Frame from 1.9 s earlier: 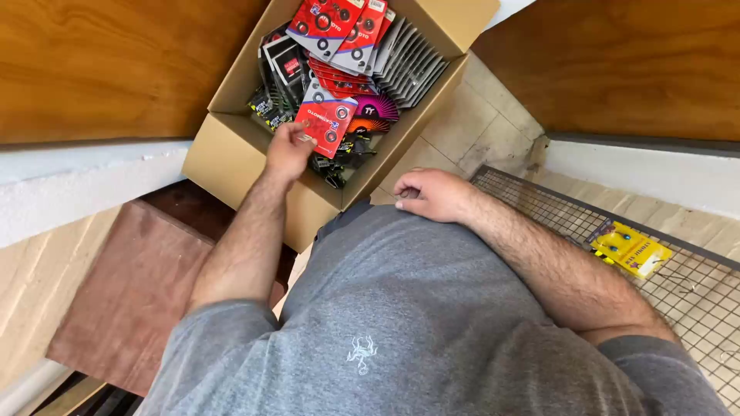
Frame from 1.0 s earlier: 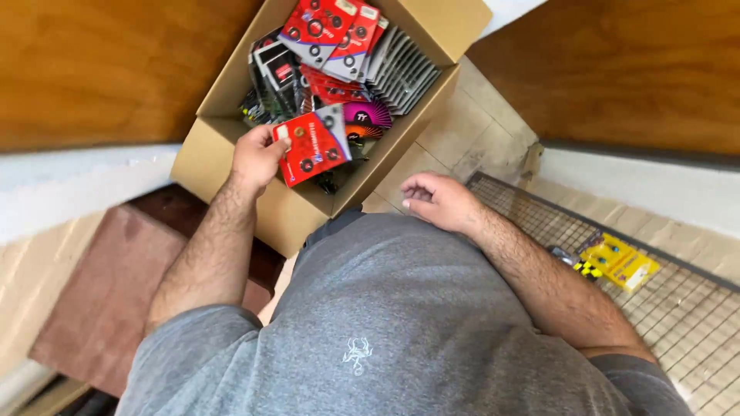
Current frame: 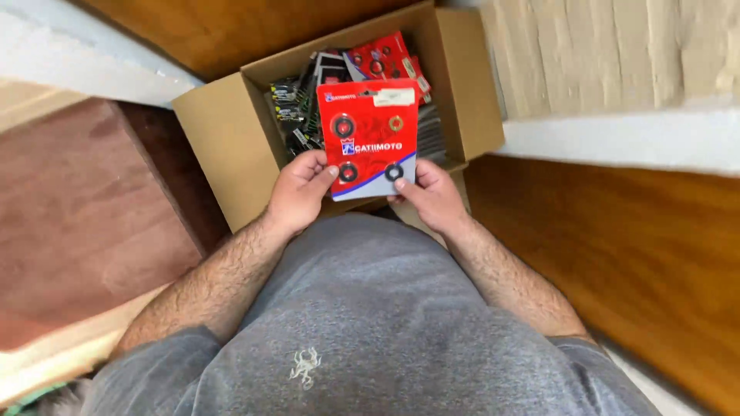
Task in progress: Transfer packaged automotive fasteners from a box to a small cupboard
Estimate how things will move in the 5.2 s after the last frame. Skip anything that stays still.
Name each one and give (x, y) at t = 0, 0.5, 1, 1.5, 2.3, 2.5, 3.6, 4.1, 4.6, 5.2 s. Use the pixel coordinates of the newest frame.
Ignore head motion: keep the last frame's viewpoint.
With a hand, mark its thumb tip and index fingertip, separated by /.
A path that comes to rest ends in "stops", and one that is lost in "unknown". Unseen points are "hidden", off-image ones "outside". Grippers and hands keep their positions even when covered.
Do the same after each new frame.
red blister card with four seals: (369, 139) (342, 182) (200, 256) (145, 248) (133, 258) stops
red blister card of black seals: (379, 60) (379, 60) (379, 60) (379, 60) (379, 60) (379, 60) (382, 116) (204, 182) (71, 179) (86, 172)
red blister card of black seals: hidden hidden hidden hidden hidden hidden hidden (359, 107) (359, 107) (384, 81)
left hand: (334, 169)/(338, 166) (322, 226)/(322, 216) (213, 290)/(213, 283) (181, 269)/(181, 271) (332, 201)/(328, 191) (368, 140)/(355, 130) (387, 165)/(382, 158) (214, 222)/(216, 220) (110, 198)/(105, 201) (243, 206)/(234, 202)
right hand: (394, 183)/(393, 176) (391, 200)/(385, 196) (258, 243)/(250, 238) (181, 217)/(172, 210) (378, 169)/(377, 161) (399, 149)/(400, 140) (400, 131)/(396, 124) (289, 183)/(281, 178) (320, 191)/(315, 183) (390, 99)/(392, 110)

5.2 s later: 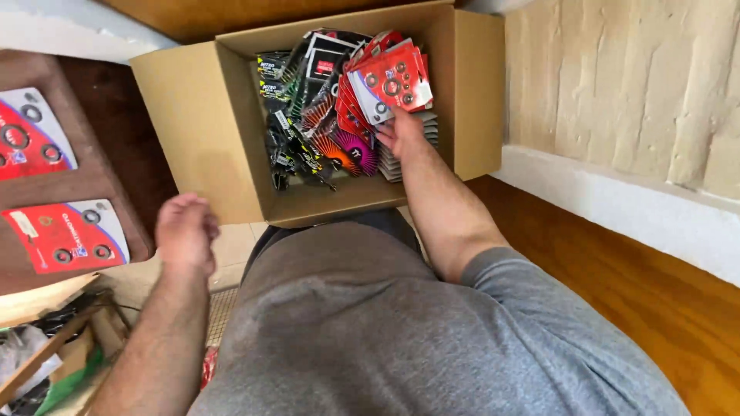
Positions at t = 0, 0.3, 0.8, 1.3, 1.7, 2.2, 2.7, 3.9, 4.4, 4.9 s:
red blister card of black seals: (391, 84) (392, 74) (404, 84) (369, 112) (286, 160) (331, 111) (186, 189) outside stops
red blister card of black seals: hidden hidden (371, 84) (320, 80) (214, 181) (122, 199) (215, 265) hidden hidden hidden
red blister card of black seals: hidden hidden hidden hidden (393, 80) (393, 80) (393, 80) (393, 80) (392, 71) (395, 55)
left hand: (206, 204)/(197, 198) (265, 186)/(262, 176) (300, 171)/(298, 161) (321, 155)/(325, 129) (268, 212)/(272, 201) (117, 234)/(124, 223) (190, 252)/(184, 238) (222, 188)/(216, 184) (299, 176)/(297, 163) (302, 180)/(300, 168)
right hand: (396, 102)/(395, 113) (392, 95)/(389, 109) (412, 105)/(412, 102) (400, 128)/(402, 120) (315, 183)/(313, 156) (362, 124)/(367, 119) (202, 202)/(185, 184) (394, 129)/(404, 125) (386, 95)/(388, 100) (386, 79)/(386, 87)

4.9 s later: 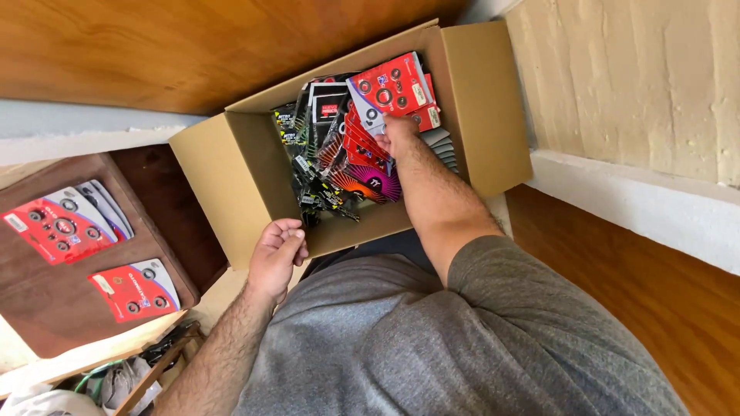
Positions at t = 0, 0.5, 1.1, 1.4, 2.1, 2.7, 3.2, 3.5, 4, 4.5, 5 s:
red blister card of black seals: (387, 92) (348, 186) (109, 290) (55, 330) outside outside outside outside hidden hidden hidden
red blister card of black seals: hidden (360, 114) (281, 197) (255, 225) (243, 239) (160, 245) (64, 218) (68, 223) (56, 217) (63, 204) (63, 204)
left hand: (300, 234)/(298, 223) (313, 215)/(299, 188) (157, 277)/(143, 276) (123, 298)/(116, 300) (85, 259)/(72, 264) (115, 299)/(102, 289) (80, 238)/(82, 246) (99, 247)/(94, 265) (56, 228)/(66, 244) (56, 225)/(61, 241) (267, 243)/(262, 232)
right hand: (388, 113)/(391, 121) (377, 191)/(378, 178) (304, 233)/(303, 207) (256, 272)/(252, 247) (248, 279)/(235, 255) (202, 247)/(178, 227) (262, 278)/(250, 262) (296, 274)/(285, 255) (325, 268)/(315, 250) (341, 264)/(335, 244) (392, 159)/(411, 150)

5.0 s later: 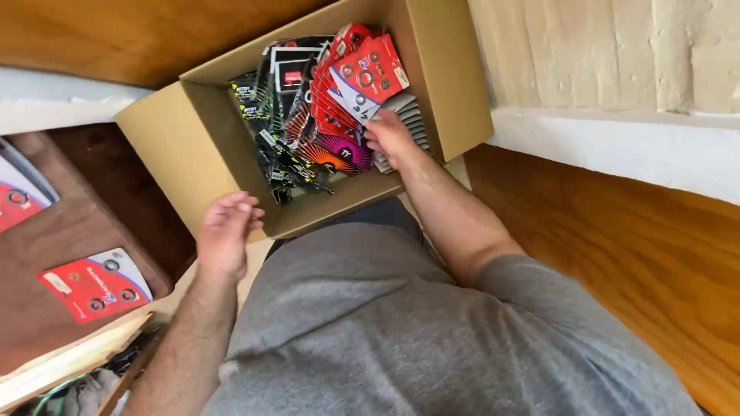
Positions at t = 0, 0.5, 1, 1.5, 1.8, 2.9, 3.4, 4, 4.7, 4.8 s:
red blister card of black seals: (369, 79) (365, 63) (363, 59) (334, 144) (303, 159) (168, 258) (12, 272) outside outside outside
red blister card of black seals: hidden hidden hidden (372, 69) (369, 75) (93, 213) outside outside hidden hidden
left hand: (249, 206)/(242, 196) (295, 189)/(292, 174) (297, 187)/(296, 175) (324, 152)/(317, 140) (292, 170)/(289, 161) (176, 256)/(151, 239) (33, 284)/(28, 276) outside outside outside
right hand: (366, 119)/(382, 111) (369, 81)/(369, 93) (369, 75)/(373, 83) (365, 133)/(365, 139) (373, 77)/(385, 82) (191, 244)/(140, 207) (207, 241)/(178, 228) (220, 245)/(213, 234) (276, 230)/(276, 216) (302, 221)/(302, 207)

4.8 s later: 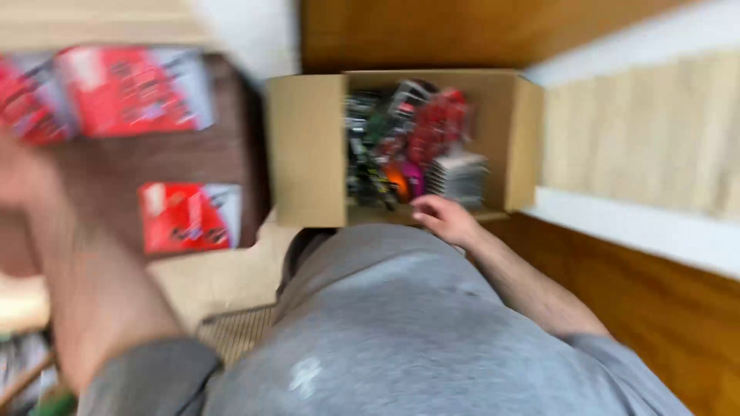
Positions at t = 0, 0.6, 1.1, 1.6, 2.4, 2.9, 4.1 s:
red blister cards of small metal fasteners: hidden hidden (462, 119) (470, 111) (474, 134) (489, 178) (133, 212)
red blister card with five seals: hidden hidden hidden hidden hidden (430, 170) (105, 354)
left hand: outside/(1, 105) (412, 180)/(402, 166) (463, 136)/(439, 120) (482, 123)/(459, 124) (459, 143)/(454, 138) (446, 200)/(452, 199) (139, 354)/(139, 351)
right hand: (416, 215)/(413, 205) (446, 222)/(445, 213) (489, 234)/(486, 225) (493, 243)/(491, 233) (505, 213)/(509, 195) (499, 189)/(499, 175) (158, 198)/(138, 174)

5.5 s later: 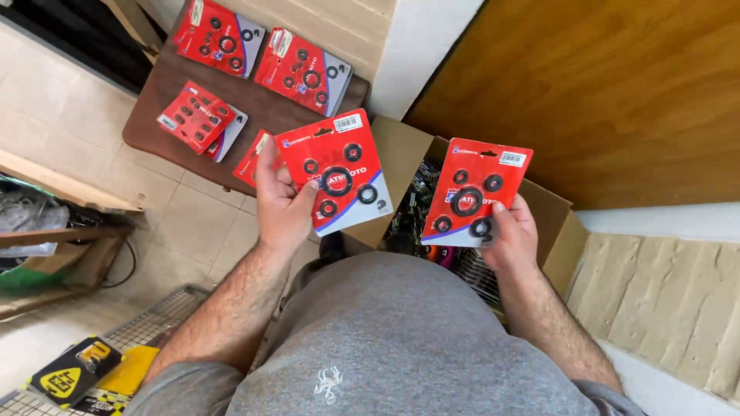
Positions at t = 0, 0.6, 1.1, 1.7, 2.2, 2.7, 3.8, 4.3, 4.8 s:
red blister cards of small metal fasteners: (200, 119) (200, 119) (200, 119) (194, 92) (188, 72) (196, 84) stops
red blister card with five seals: (475, 193) (396, 210) (356, 192) (378, 184) (378, 181) (292, 167) (192, 136) stops
red blister card with five seals: (335, 172) (359, 220) hidden hidden hidden hidden hidden hidden hidden
left hand: (318, 188)/(279, 144) (363, 227)/(370, 219) (262, 179)/(244, 174) (216, 118)/(180, 126) (185, 101)/(174, 99) (251, 172)/(258, 158) (202, 157)/(187, 157) (300, 184)/(296, 170) (418, 242)/(424, 233)
right hand: (493, 202)/(494, 194) (412, 216)/(414, 192) (373, 196)/(371, 178) (391, 190)/(396, 172) (389, 186)/(394, 168) (309, 168)/(304, 151) (403, 243)/(404, 231) (460, 274)/(460, 271) (461, 233)/(486, 223)

